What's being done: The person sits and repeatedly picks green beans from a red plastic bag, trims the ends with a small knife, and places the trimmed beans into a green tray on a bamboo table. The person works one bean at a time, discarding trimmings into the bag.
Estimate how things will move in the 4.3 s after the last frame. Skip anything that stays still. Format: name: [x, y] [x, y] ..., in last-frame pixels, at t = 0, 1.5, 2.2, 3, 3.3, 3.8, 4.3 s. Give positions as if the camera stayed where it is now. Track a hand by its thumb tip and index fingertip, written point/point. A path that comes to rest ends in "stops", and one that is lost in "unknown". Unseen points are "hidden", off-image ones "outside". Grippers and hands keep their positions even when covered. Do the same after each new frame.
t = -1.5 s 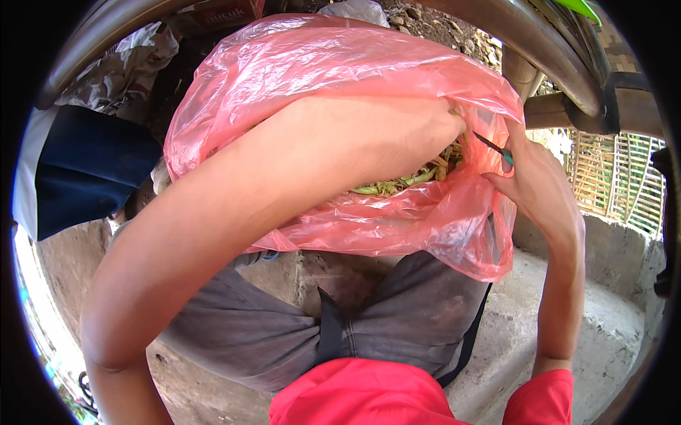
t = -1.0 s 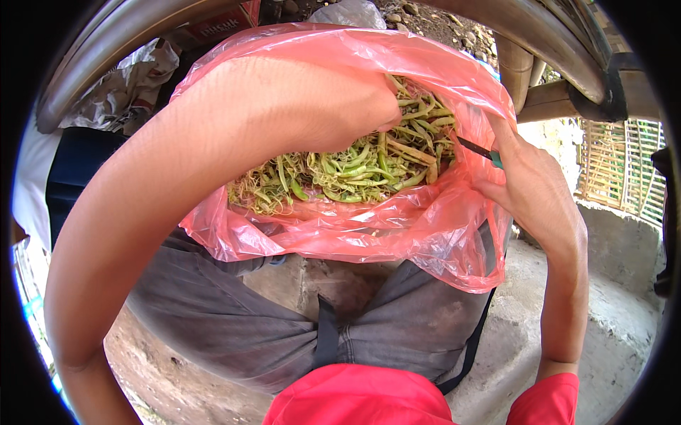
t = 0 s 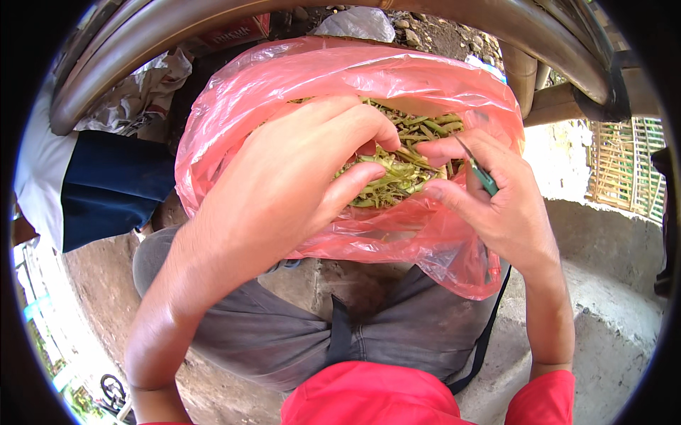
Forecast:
small green-handled knife: [484, 178] [390, 221] [399, 211] [377, 234] [372, 239] [404, 216] [443, 191]
green bean: hidden [368, 160] [362, 152] [362, 187] [358, 197] [348, 199] [321, 191]
left hand: [365, 170]/[380, 138] [328, 184]/[320, 169] [346, 177]/[332, 156] [347, 200]/[337, 159] [335, 200]/[311, 189] [344, 217]/[320, 201] [327, 218]/[280, 194]
right hand: [439, 187]/[433, 142] [389, 186]/[367, 140] [397, 152]/[371, 139] [395, 209]/[360, 172] [388, 218]/[358, 177] [419, 162]/[375, 150] [430, 158]/[444, 76]

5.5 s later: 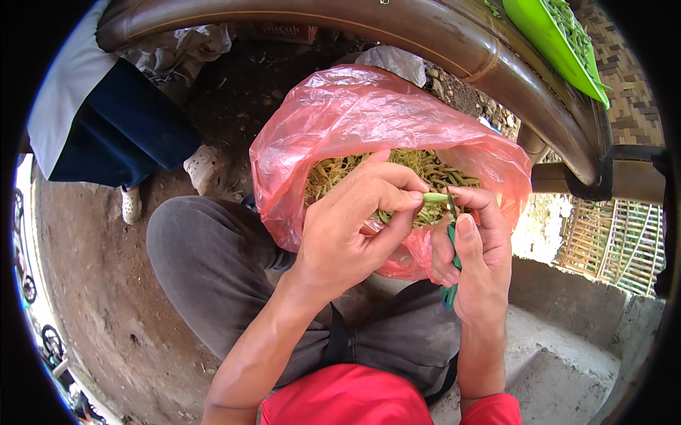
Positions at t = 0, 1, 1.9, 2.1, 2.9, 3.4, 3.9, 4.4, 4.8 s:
small green-handled knife: [453, 242] [456, 259] [455, 206] [439, 202] [446, 204] [450, 205] [452, 205] [485, 187] [491, 165]
red plastic bag: [388, 165] [388, 165] [408, 186] [402, 182] [391, 178] [390, 178] [382, 180] [391, 170] [386, 177]
green bean: [435, 198] [433, 216] [558, 82] outside hidden hidden hidden hidden hidden
left hand: [407, 205]/[410, 204] [419, 222]/[420, 212] [533, 81]/[543, 64] [561, 2]/outside [358, 200]/[392, 173] [396, 138]/[401, 127] [341, 173]/[378, 131] [399, 116]/[413, 105] [327, 162]/[376, 105]
right hand: [462, 220]/[446, 193] [474, 231]/[443, 211] [438, 192]/[441, 180] [429, 197]/[426, 170] [462, 186]/[465, 165] [422, 214]/[433, 179] [439, 207]/[443, 193] [463, 180]/[471, 159] [461, 160]/[469, 139]

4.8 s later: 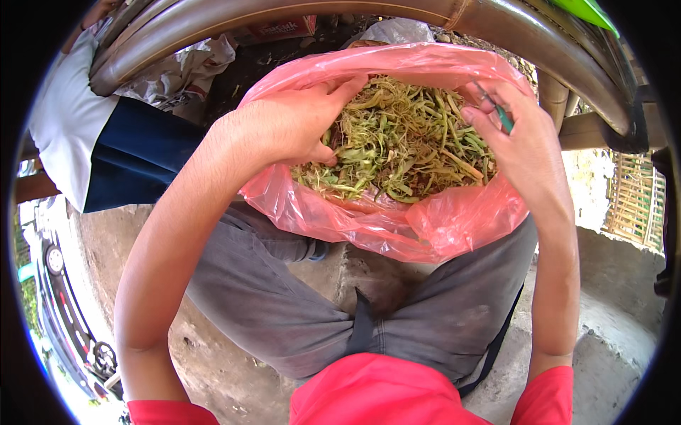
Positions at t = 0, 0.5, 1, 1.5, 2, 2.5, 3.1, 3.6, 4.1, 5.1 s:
small green-handled knife: [503, 118] [387, 152] [444, 162] [458, 163] [475, 181] [382, 122] [411, 139] [380, 174] [420, 170] [470, 204]
red plastic bag: [388, 151] [385, 156] [382, 159] [380, 154] [380, 154] [379, 157] [377, 158] [370, 161] [374, 156] [374, 156]
short green bean piece: hidden hidden hidden [365, 149] [408, 173] hidden hidden hidden hidden hidden
green bean: hidden hidden hidden hidden hidden hidden hidden hidden [366, 164] [388, 139]
left hand: [326, 146]/[364, 79] [312, 155]/[337, 105] [325, 156]/[331, 135] [351, 162]/[351, 145] [381, 187]/[386, 153] [292, 126]/[301, 107] [303, 198]/[307, 176] [307, 196]/[303, 180] [342, 182]/[342, 160] [391, 154]/[397, 144]
right hand: [466, 117]/[473, 94] [383, 157]/[375, 138] [440, 167]/[428, 146] [409, 166]/[403, 123] [427, 183]/[423, 157] [373, 128]/[356, 106] [390, 152]/[379, 128] [358, 185]/[358, 163] [369, 177]/[368, 150] [434, 182]/[428, 160]

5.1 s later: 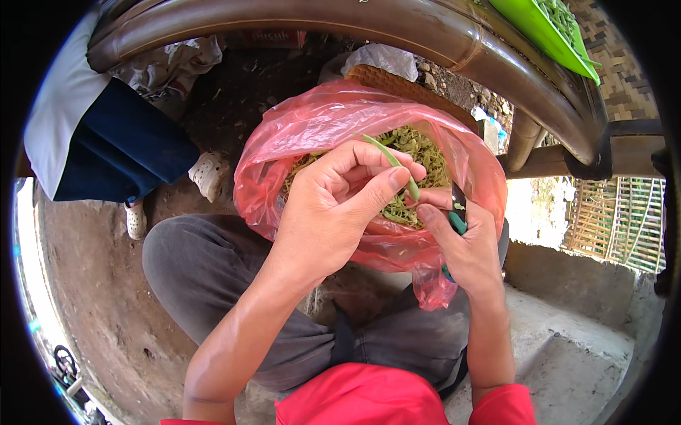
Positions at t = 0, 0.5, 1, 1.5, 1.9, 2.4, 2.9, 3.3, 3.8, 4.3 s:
small green-handled knife: [458, 222] [455, 226] [460, 239] [463, 246] [463, 235] [455, 226] [467, 243] [469, 237] [459, 240] [446, 231]
green bean: [396, 163] [430, 187] [434, 190] [428, 184] [430, 226] [409, 187] [418, 179] [419, 179] [414, 182] [407, 165]
left hand: [406, 176]/[409, 168] [407, 202]/[413, 183] [402, 195]/[417, 183] [413, 220]/[425, 205] [420, 232]/[420, 212] [387, 194]/[385, 169] [361, 157]/[381, 154] [366, 162]/[384, 161] [381, 168]/[390, 160] [405, 186]/[407, 159]
right hand: [430, 203]/[421, 183] [463, 216]/[449, 170] [482, 211]/[446, 184] [490, 208]/[449, 188] [479, 202]/[468, 157] [460, 197]/[448, 185] [462, 274]/[478, 190] [458, 266]/[474, 200] [426, 261]/[458, 220] [424, 250]/[439, 214]

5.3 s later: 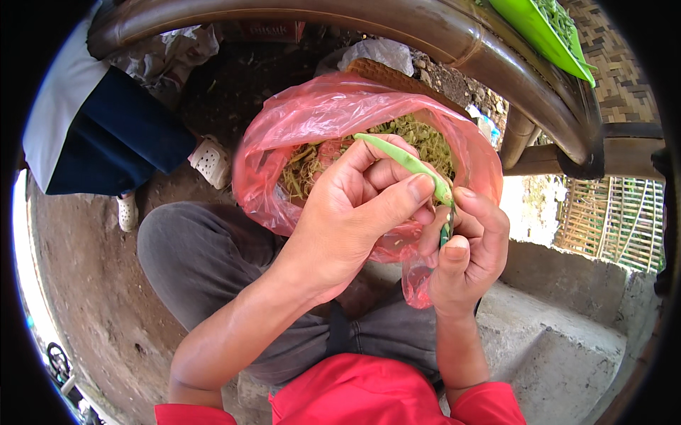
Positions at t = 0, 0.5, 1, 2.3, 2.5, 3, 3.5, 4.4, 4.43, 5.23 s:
small green-handled knife: [446, 232] [451, 229] [467, 234] [482, 245] [489, 232] [515, 175] [481, 273] [466, 243] [466, 242] [513, 206]
green bean: [410, 161] [412, 162] [425, 168] [446, 198] [457, 216] [444, 207] [432, 195] [427, 178] [428, 178] [476, 218]
left hand: [419, 181]/[414, 151] [422, 184]/[415, 158] [426, 208]/[428, 157] [444, 241]/[459, 200] [455, 255]/[471, 209] [452, 244]/[463, 225] [448, 226]/[439, 229] [441, 200]/[438, 211] [441, 197]/[443, 207] [458, 248]/[476, 230]
right hand: [457, 247]/[456, 184] [464, 241]/[457, 185] [484, 240]/[456, 190] [477, 271]/[479, 221] [496, 261]/[487, 211] [535, 144]/[521, 116] [453, 311]/[462, 243] [454, 266]/[461, 221] [457, 262]/[461, 218] [538, 191]/[511, 151]

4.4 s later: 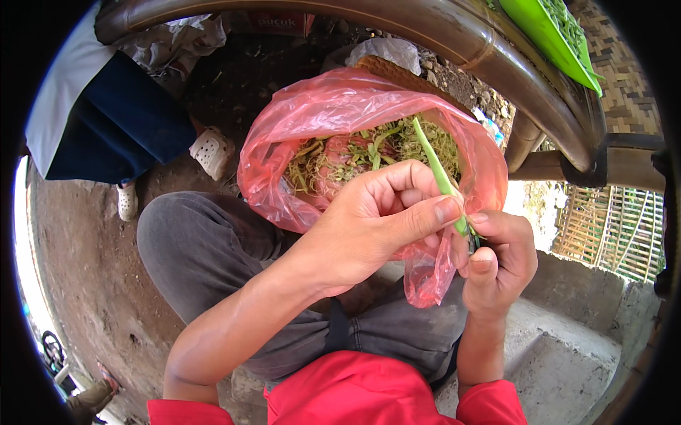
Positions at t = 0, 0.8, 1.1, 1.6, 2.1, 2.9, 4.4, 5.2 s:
small green-handled knife: [473, 242] [521, 209] [496, 202] [463, 192] [437, 200] [483, 147] [488, 194] [491, 200]
red plastic bag: [372, 165] [372, 165] [372, 165] [389, 167] [400, 167] [393, 165] stops
green bean: [439, 176] [484, 219] [469, 254] [386, 163] hidden hidden hidden hidden
left hand: [452, 196]/[453, 206] [465, 247]/[483, 230] [436, 271]/[440, 252] [335, 181]/[335, 159] unknown
right hand: [465, 261]/[469, 218] [546, 195]/[520, 154] [501, 174]/[485, 142] [436, 187]/[442, 181] [421, 198]/[426, 184] [465, 147]/[485, 118] [465, 161]/[457, 145] [459, 173]/[454, 160]

